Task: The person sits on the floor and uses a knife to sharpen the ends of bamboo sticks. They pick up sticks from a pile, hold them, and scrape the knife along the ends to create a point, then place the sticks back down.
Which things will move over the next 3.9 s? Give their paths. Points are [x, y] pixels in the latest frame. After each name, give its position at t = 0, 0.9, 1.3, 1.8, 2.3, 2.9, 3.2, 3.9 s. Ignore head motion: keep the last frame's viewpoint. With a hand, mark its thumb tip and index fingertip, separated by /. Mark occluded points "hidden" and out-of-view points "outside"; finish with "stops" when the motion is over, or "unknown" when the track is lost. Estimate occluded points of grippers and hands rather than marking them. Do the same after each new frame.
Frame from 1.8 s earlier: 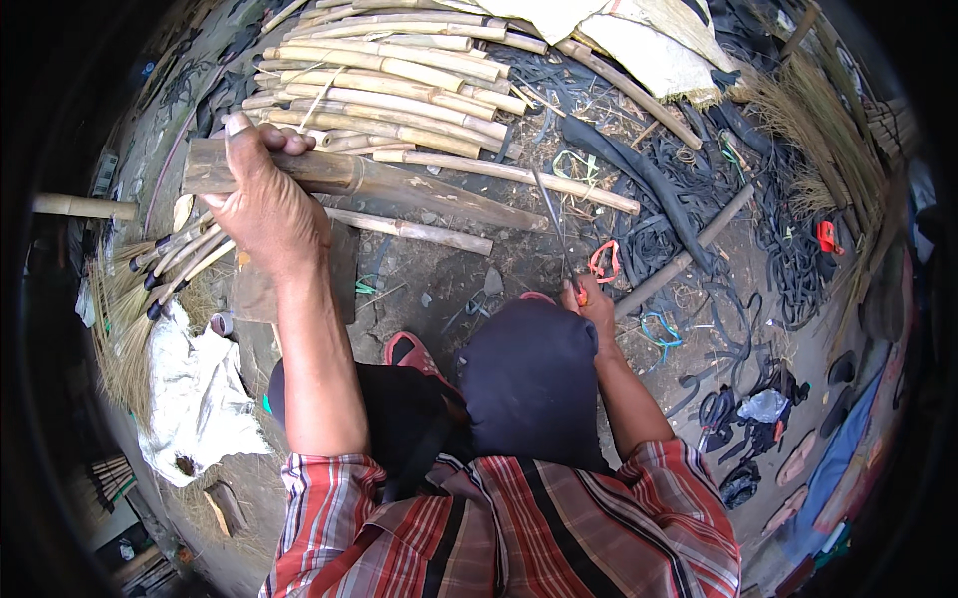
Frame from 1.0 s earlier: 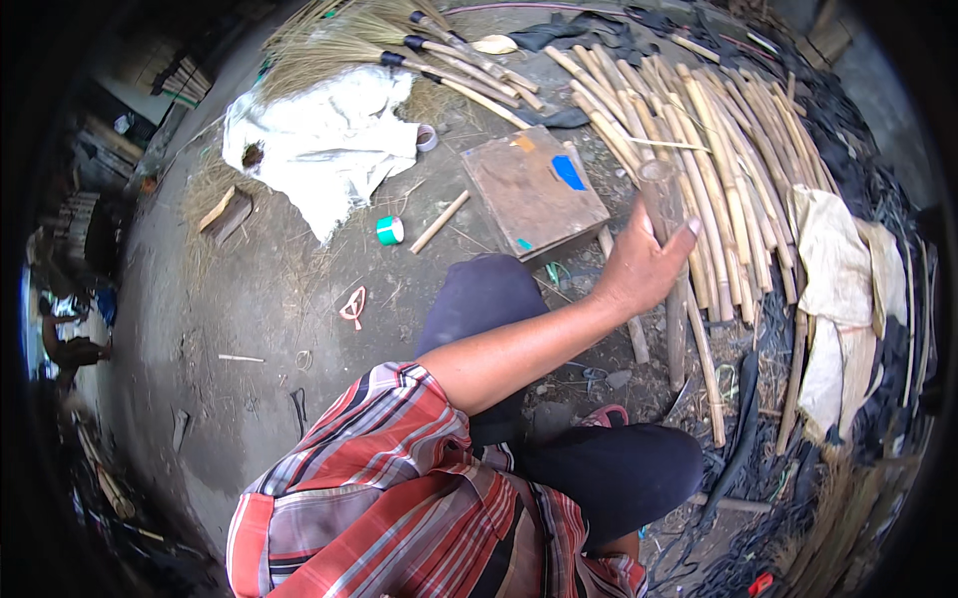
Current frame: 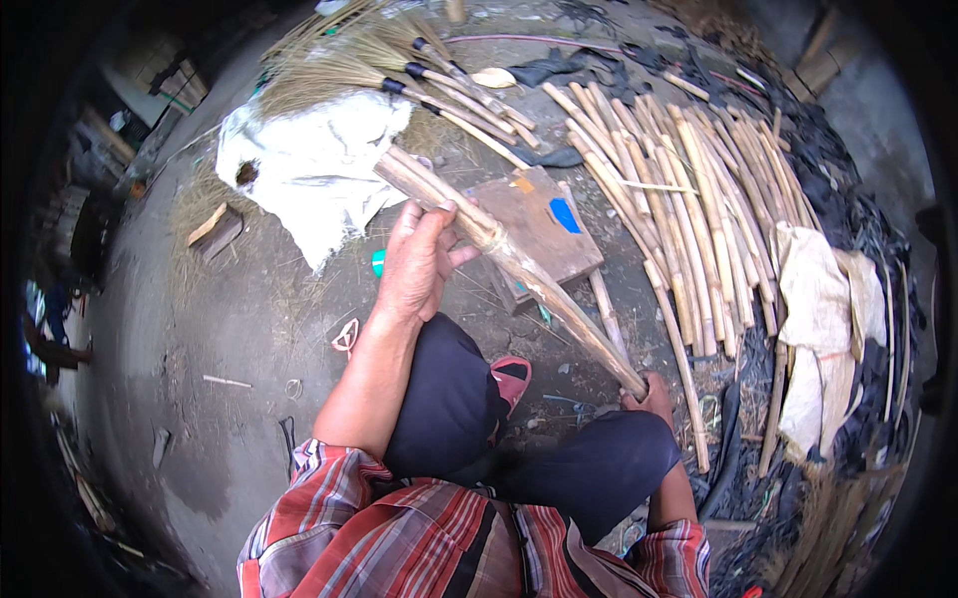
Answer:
greenish-tan bamboo stick: [512, 262] [394, 273] [319, 302] [324, 370] stops
wooden chopping block: [216, 230] [216, 230] [216, 230] [216, 230] [220, 243] [226, 248] [236, 270] [276, 320]
left hand: [446, 203]/[448, 190] [284, 404]/[270, 410] [286, 396]/[272, 404] [286, 396]/[273, 403] [290, 399]/[275, 404] [296, 401]/[279, 406] [291, 401]/[275, 406] [285, 393]/[267, 396]
right hand: [627, 394]/[642, 378] [444, 335]/[445, 315] [326, 322]/[330, 306] [250, 269]/[253, 259] [226, 241]/[213, 229] [228, 252]/[222, 236] [236, 275]/[234, 262] [286, 323]/[281, 303]

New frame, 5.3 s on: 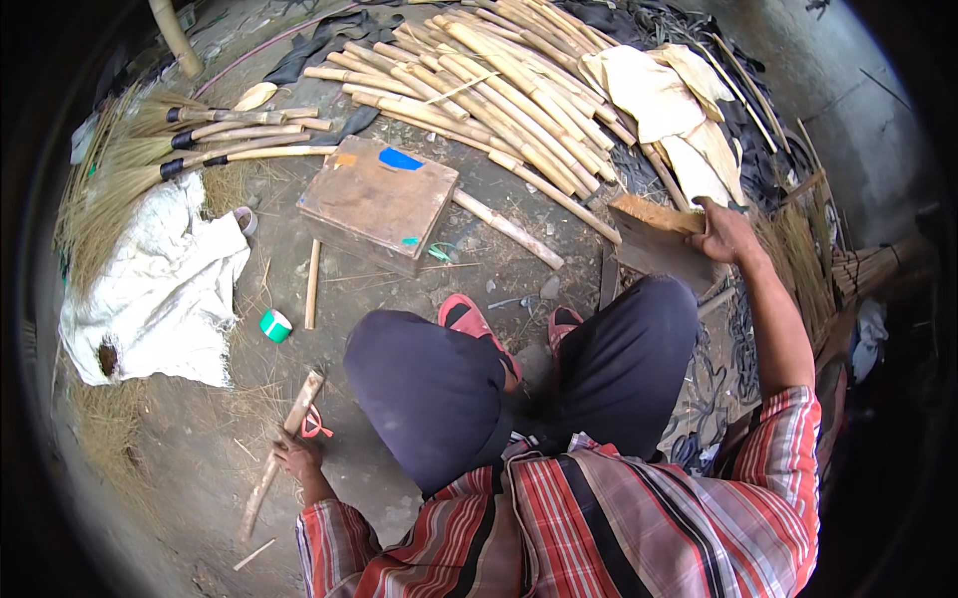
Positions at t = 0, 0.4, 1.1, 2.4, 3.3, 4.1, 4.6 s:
greenish-tan bamboo stick: [281, 453] [295, 471] [297, 319] [480, 169] [443, 156] [541, 94] [542, 80]
knife with orange handle: [608, 278] [608, 278] [608, 278] [608, 278] [608, 278] [606, 289] [707, 271]
wooden chopping block: [663, 239] [633, 251] [597, 225] [587, 224] [572, 226] [565, 219] [565, 219]
left hand: [301, 448]/[273, 439] [325, 439]/[307, 425] [341, 312]/[318, 281] [433, 53]/[392, 45] [392, 7]/[395, 14] outside outside
right hand: [694, 237]/[698, 193] [668, 260]/[675, 228] [626, 261]/[632, 227] [622, 242]/[628, 227] [607, 259]/[625, 246] [607, 320]/[622, 317] [722, 304]/[727, 304]

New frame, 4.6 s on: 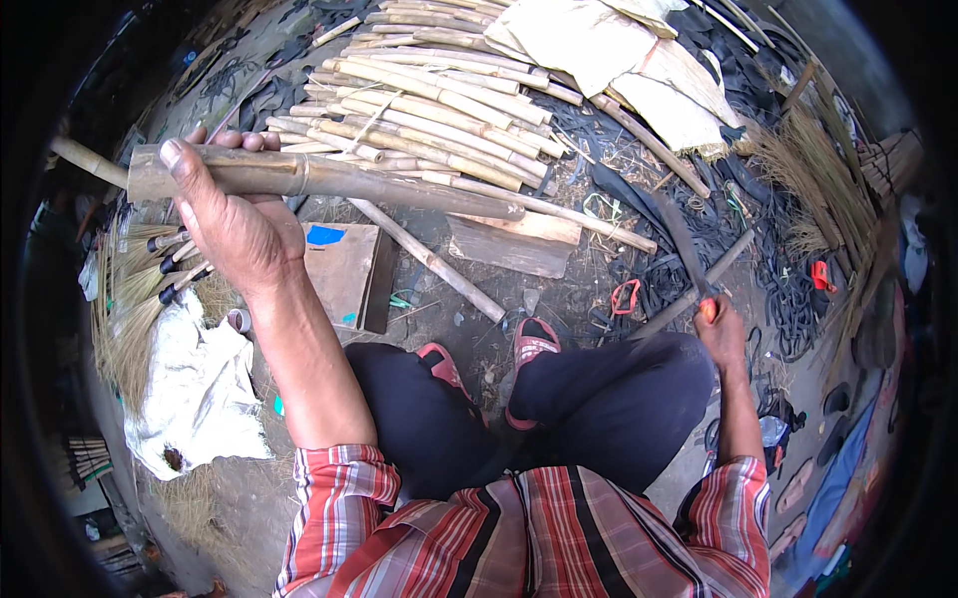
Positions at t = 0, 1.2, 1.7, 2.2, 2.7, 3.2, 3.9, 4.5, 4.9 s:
greenish-tan bamboo stick: [332, 178] [268, 252] [226, 277] [264, 236] [269, 248] [267, 251] [270, 271] [271, 256] [267, 249]
knife with orange handle: [689, 257] [396, 201] [429, 180] [258, 225] [321, 222] [287, 208] [279, 187] [307, 198] [337, 207]
left hand: [170, 156]/[203, 136] [88, 286]/[123, 250] [116, 300]/[140, 268] [153, 261]/[184, 262] [146, 273]/[180, 271] [143, 301]/[188, 271] [158, 291]/[204, 283] [147, 303]/[194, 262] [131, 304]/[173, 259]
right hand: [700, 313]/[709, 308] [453, 300]/[464, 280] [457, 272]/[465, 271] [319, 293]/[330, 280] [338, 276]/[354, 272] [343, 285]/[358, 279] [335, 292]/[350, 284] [356, 280]/[373, 278] [372, 276]/[388, 278]

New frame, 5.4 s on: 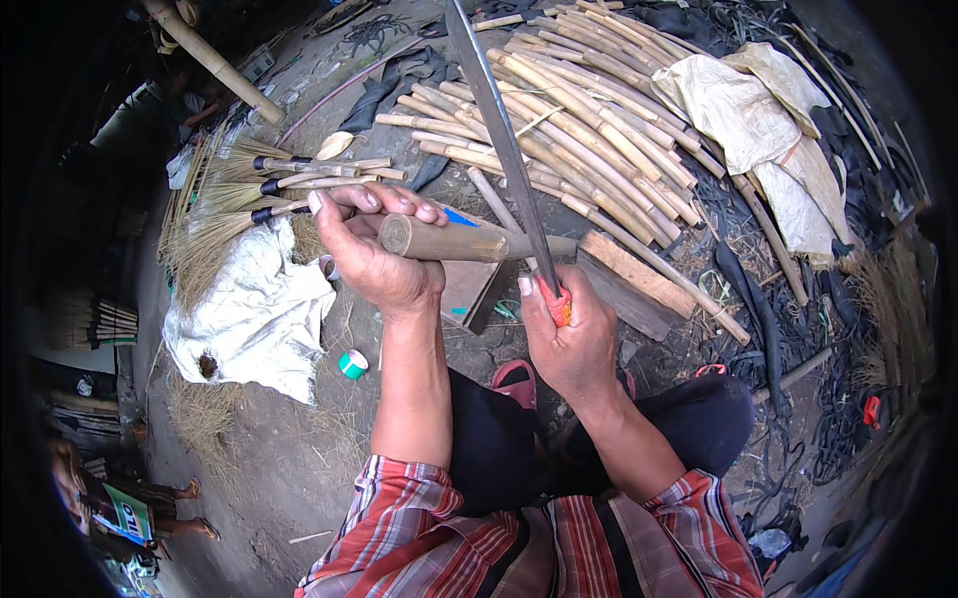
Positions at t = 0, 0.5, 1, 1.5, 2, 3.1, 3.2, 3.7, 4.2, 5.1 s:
greenish-tan bamboo stick: [486, 244] [490, 246] [502, 236] [533, 229] [533, 226] [555, 217] [550, 222] [550, 232] [525, 231] [446, 177]
knife with orange handle: [512, 164] [529, 228] [487, 224] [489, 197] [476, 211] [487, 189] [471, 190] [492, 201] [540, 227] [573, 247]
left hand: [311, 207]/[371, 204] [306, 207]/[372, 202] [296, 202]/[373, 197] [333, 185]/[411, 182] [333, 197]/[408, 182] [335, 151]/[432, 160] [337, 166]/[433, 163] [355, 162]/[440, 185] [305, 221]/[403, 171] [369, 132]/[355, 141]
right hand: [526, 289]/[537, 290] [537, 294]/[548, 299] [508, 288]/[521, 292] [528, 274]/[540, 281] [523, 285]/[535, 285] [543, 273]/[555, 270] [540, 278]/[553, 275] [549, 284]/[559, 289] [559, 293]/[567, 300] [585, 292]/[586, 303]

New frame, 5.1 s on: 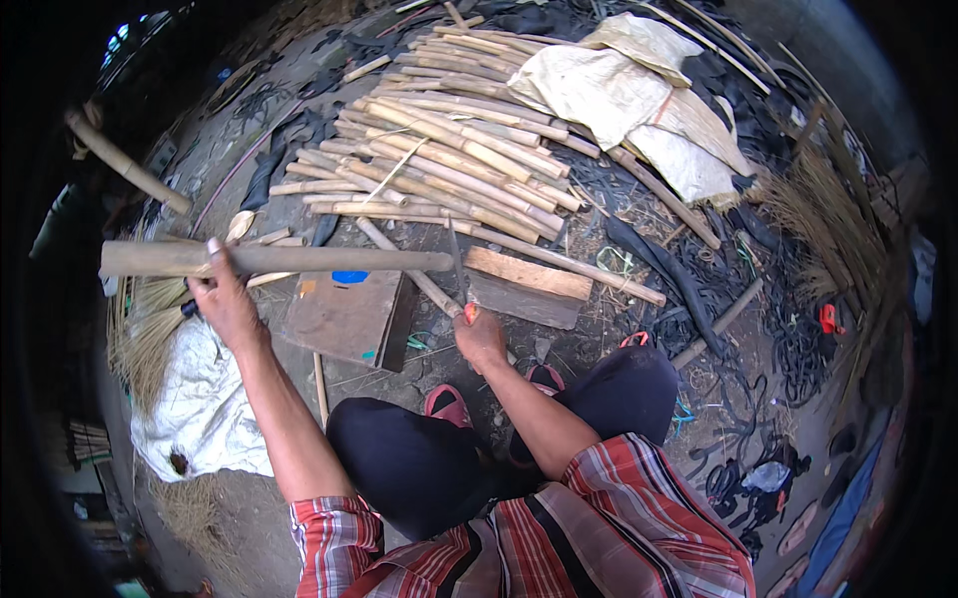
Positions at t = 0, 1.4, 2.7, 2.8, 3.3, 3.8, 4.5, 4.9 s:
greenish-tan bamboo stick: [284, 259] [268, 322] [430, 169] [516, 126] [744, 373] [755, 342] [737, 356] [737, 356]
knife with orange handle: [460, 272] hidden [492, 304] stops
dark grey bamboo stick: [718, 326] [718, 326] [718, 326] [718, 326] [718, 326] [718, 326] [718, 319] [757, 333]
left hand: [212, 244]/[212, 248] [279, 352]/[284, 341] [334, 177]/[351, 195] [374, 176]/[382, 210] [402, 240]/[403, 248] [388, 241]/[390, 248] [373, 240]/[378, 246] [420, 214]/[428, 222]
right hand: [459, 316]/[465, 325] [415, 376]/[417, 345] [573, 259]/[589, 230] [652, 277]/[670, 259] [695, 430]/[697, 441] [711, 392]/[726, 392] [659, 343]/[678, 351] [721, 385]/[730, 392]

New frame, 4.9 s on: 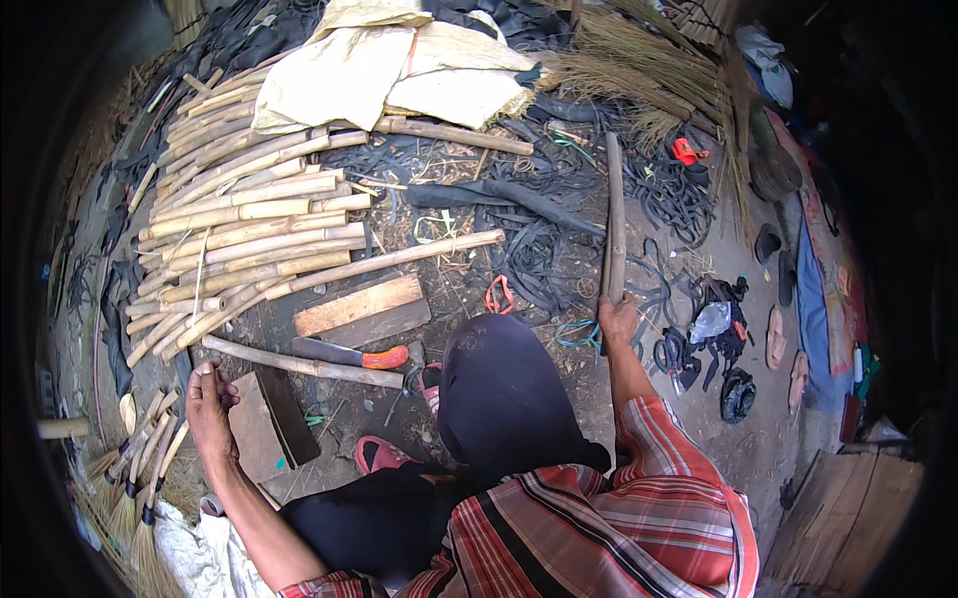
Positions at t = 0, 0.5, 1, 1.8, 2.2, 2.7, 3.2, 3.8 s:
knife with orange handle: [349, 356] [349, 356] [353, 371] [423, 326] [237, 377] [339, 330] [278, 373] [283, 355]
dark grey bamboo stick: [617, 224] [269, 359] [211, 425] [196, 443] [185, 498] [186, 504] [209, 486] [206, 510]
left hand: [204, 366]/[218, 363] [91, 424]/[107, 369] [105, 515]/[112, 504] unknown
right hand: [608, 299]/[622, 297] [447, 363]/[436, 326] [368, 388]/[361, 370] [456, 379]/[465, 371] [301, 427]/[308, 412] [338, 376]/[352, 372] [331, 395]/[343, 385] [333, 402]/[348, 393]

